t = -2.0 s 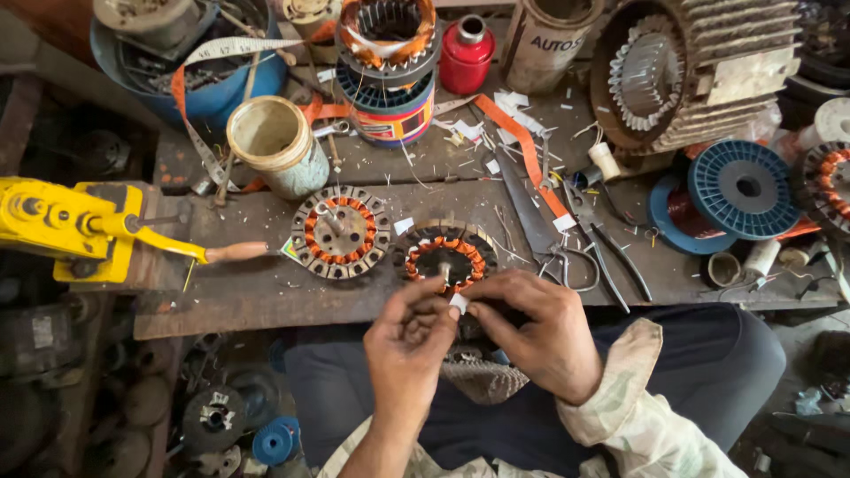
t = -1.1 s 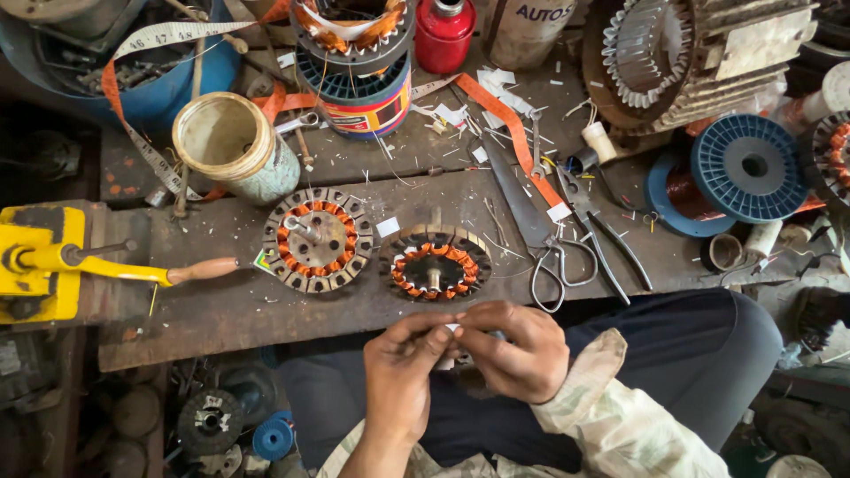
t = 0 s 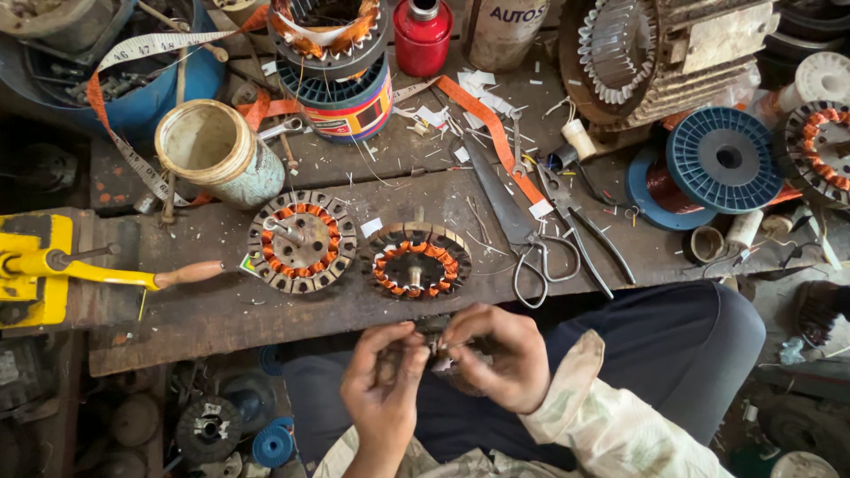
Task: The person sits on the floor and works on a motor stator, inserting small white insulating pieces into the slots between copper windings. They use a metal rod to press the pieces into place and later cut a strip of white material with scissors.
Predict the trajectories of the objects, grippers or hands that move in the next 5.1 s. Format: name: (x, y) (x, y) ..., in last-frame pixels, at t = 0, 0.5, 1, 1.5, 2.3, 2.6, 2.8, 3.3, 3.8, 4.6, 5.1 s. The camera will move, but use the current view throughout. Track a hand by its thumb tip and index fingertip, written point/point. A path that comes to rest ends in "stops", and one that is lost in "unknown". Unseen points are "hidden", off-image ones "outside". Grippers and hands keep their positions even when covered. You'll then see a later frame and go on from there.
copper-wound stator with shaft: (416, 266) (416, 266) (416, 266) (416, 266) (446, 270) (452, 272) (457, 274) (461, 275) (468, 269) (477, 269) (478, 269)
small white insulating paper piece: (437, 345) (429, 355) (431, 349) (465, 308) (458, 283) (467, 281) (466, 282) (475, 280) (477, 270) hidden hidden
left hand: (423, 351)/(409, 328) (422, 358)/(421, 350) (422, 346)/(420, 347) (397, 277)/(361, 240) (445, 290)/(436, 257) (451, 292)/(443, 259) (453, 295)/(448, 261) (466, 292)/(447, 253) (465, 289)/(470, 280) (466, 285)/(475, 274) (472, 289)/(476, 276)
right hand: (457, 352)/(453, 340) (441, 374)/(435, 357) (442, 353)/(443, 340) (478, 321)/(476, 311) (467, 298)/(471, 285) (473, 290)/(480, 275) (474, 301)/(478, 283) (483, 299)/(484, 278) (482, 286)/(489, 269) (490, 284)/(494, 269) (503, 293)/(490, 271)

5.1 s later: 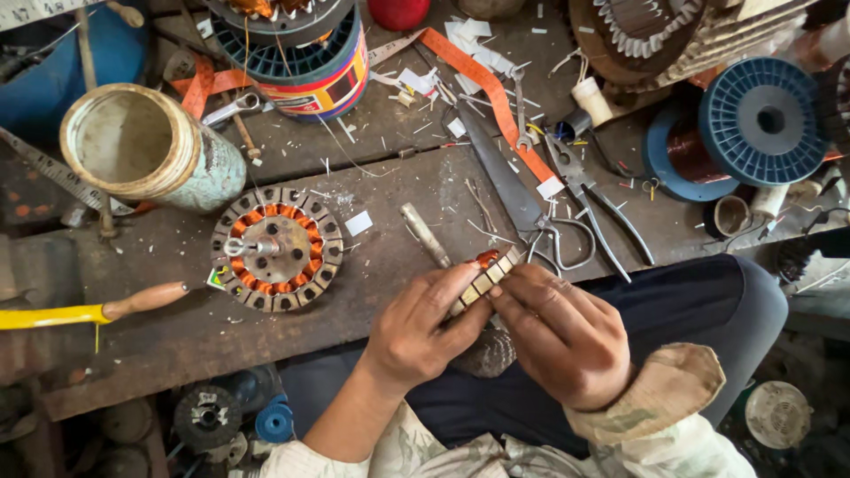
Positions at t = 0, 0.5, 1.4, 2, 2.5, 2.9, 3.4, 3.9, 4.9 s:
copper-wound stator with shaft: (482, 281) (449, 278) (450, 290) (453, 292) (452, 308) (449, 322) (457, 306) (469, 287) (486, 282)
left hand: (477, 306)/(483, 294) (448, 296)/(439, 266) (461, 303)/(442, 279) (464, 317)/(445, 275) (470, 325)/(444, 294) (466, 341)/(444, 323) (468, 324)/(450, 288) (460, 306)/(460, 268) (474, 307)/(472, 269)
right hand: (514, 312)/(500, 291) (506, 281)/(523, 262) (471, 302)/(472, 267) (473, 306)/(471, 271) (464, 322)/(474, 285) (470, 347)/(475, 315) (470, 328)/(481, 274) (466, 301)/(495, 288) (499, 286)/(507, 277)

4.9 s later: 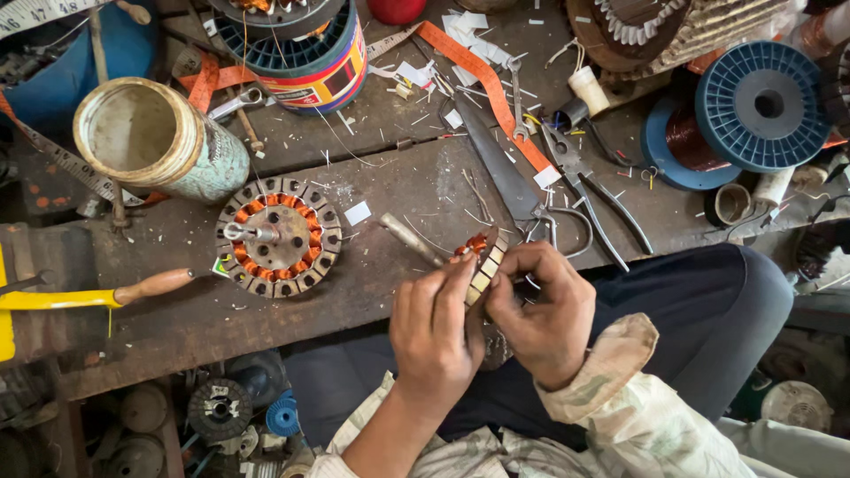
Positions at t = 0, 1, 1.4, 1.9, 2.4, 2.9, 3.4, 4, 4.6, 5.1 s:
copper-wound stator with shaft: (481, 270) (413, 279) (397, 292) (402, 285) (400, 286) (404, 285) (412, 285) (412, 283) (421, 272) (390, 261)
small white insulating paper piece: hidden hidden hidden hidden hidden hidden hidden hidden (378, 293) (374, 276)
left hand: (470, 295)/(465, 256) (407, 297)/(389, 285) (386, 313)/(372, 303) (392, 296)/(376, 296) (388, 300)/(356, 275) (397, 295)/(373, 276) (392, 304)/(341, 273) (397, 287)/(385, 285) (375, 300)/(356, 296) (360, 278)/(359, 274)
right hand: (495, 275)/(502, 265) (419, 321)/(447, 286) (403, 340)/(421, 316) (406, 332)/(425, 303) (400, 331)/(431, 298) (407, 329)/(437, 301) (411, 324)/(443, 290) (414, 327)/(444, 293) (417, 315)/(462, 274) (405, 377)/(397, 319)

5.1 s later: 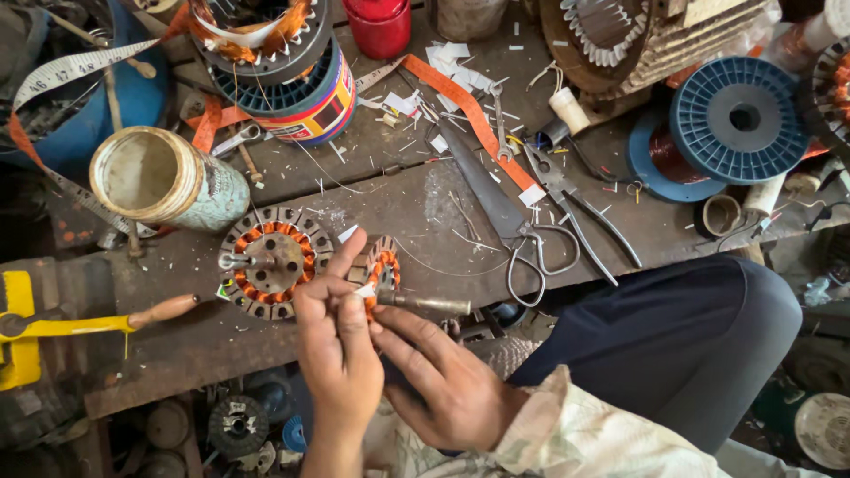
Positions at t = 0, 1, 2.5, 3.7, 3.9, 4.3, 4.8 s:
small white insulating paper piece: (364, 291) (431, 291) hidden (394, 300) (395, 297) (399, 302) (416, 311)
left hand: (350, 293)/(350, 289) (399, 302)/(369, 254) (369, 293)/(359, 297) (365, 282)/(355, 282) (365, 281)/(358, 278) (359, 289)/(361, 284) (362, 299)/(363, 295)
right hand: (397, 387)/(384, 331) (431, 294)/(437, 285) (413, 302)/(397, 289) (408, 306)/(390, 279) (412, 303)/(392, 278) (414, 309)/(392, 284) (432, 313)/(428, 306)

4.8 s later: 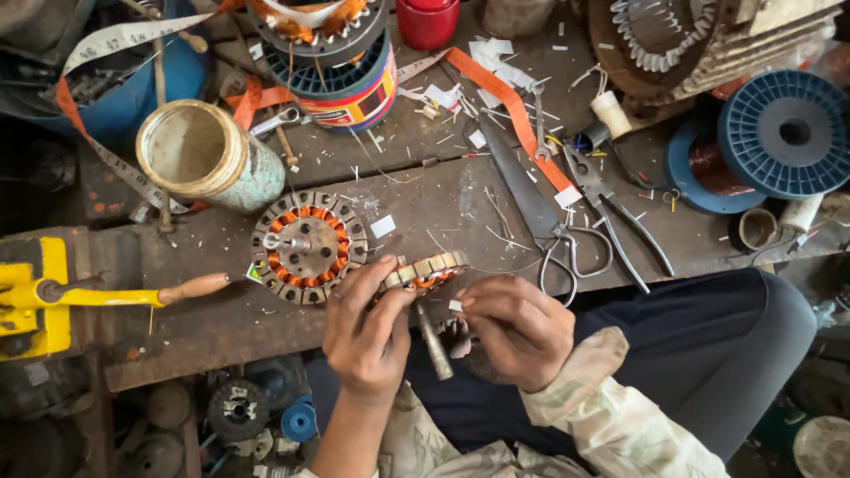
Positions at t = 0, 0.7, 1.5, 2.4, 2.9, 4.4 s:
copper-wound stator with shaft: (425, 272) (425, 285) (434, 280) (428, 280) (423, 280) (436, 314)
small white insulating paper piece: (456, 305) (439, 303) (441, 294) (436, 290) (432, 287) hidden
left hand: (399, 290)/(403, 286) (423, 301)/(417, 297) (439, 302)/(428, 295) (421, 291)/(400, 273) (438, 298)/(403, 262) (453, 337)/(424, 293)
right hand: (469, 309)/(471, 302) (459, 319)/(450, 298) (463, 327)/(448, 294) (460, 324)/(445, 291) (454, 301)/(465, 280) (461, 333)/(462, 300)

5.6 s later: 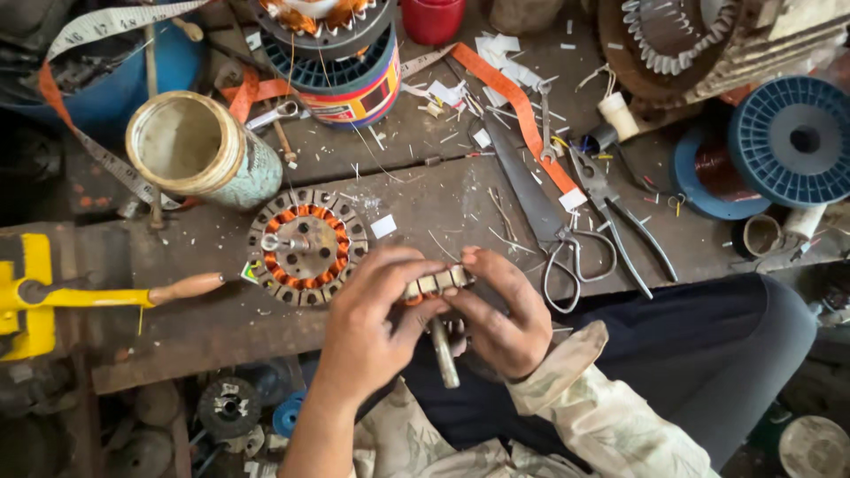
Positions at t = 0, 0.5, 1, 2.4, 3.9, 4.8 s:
copper-wound stator with shaft: (434, 284) (429, 293) (434, 294) (445, 269) (428, 241) (447, 233)
left hand: (447, 304)/(436, 267) (441, 301)/(431, 279) (442, 303)/(432, 275) (446, 284)/(453, 244) (402, 260)/(411, 247) (432, 205)/(426, 191)
right hand: (452, 302)/(454, 286) (465, 305)/(470, 278) (469, 307)/(474, 273) (464, 285)/(467, 272) (446, 271)/(445, 251) (575, 207)/(570, 182)

